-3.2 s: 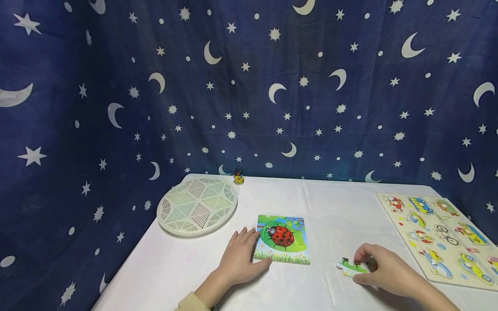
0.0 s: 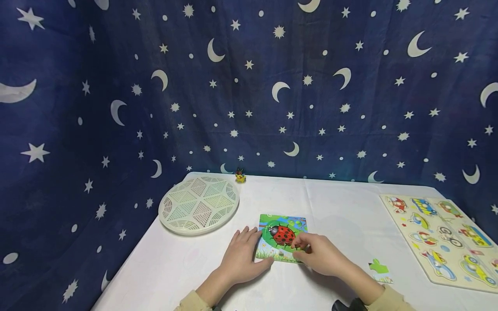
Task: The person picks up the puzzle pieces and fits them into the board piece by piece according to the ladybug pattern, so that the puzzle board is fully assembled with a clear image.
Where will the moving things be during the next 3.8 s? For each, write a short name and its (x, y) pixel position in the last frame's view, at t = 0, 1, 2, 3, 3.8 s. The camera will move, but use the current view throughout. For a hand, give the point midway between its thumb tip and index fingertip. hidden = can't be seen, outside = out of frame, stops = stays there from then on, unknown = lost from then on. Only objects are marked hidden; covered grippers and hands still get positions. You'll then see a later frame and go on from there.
right hand: (295, 255) (286, 251) (286, 250) (287, 257) (306, 271)

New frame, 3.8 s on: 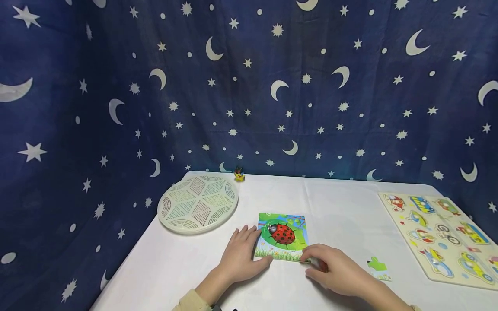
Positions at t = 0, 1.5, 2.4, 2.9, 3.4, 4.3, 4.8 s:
light green corner puzzle piece: (378, 268) (378, 268) (378, 268) (373, 267) (364, 266) (338, 259) (322, 251)
right hand: (305, 269) (371, 269) (375, 267) (370, 267) (365, 263) (340, 257) (325, 253)

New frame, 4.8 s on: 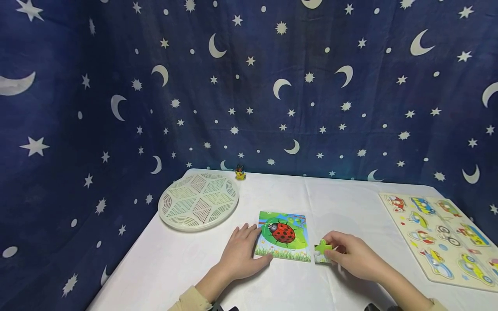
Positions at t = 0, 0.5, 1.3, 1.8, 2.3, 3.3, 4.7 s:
light green corner puzzle piece: (323, 251) (317, 248) (306, 247) (301, 246) (299, 245) (298, 248) hidden
right hand: (326, 253) (319, 250) (309, 249) (304, 247) stops

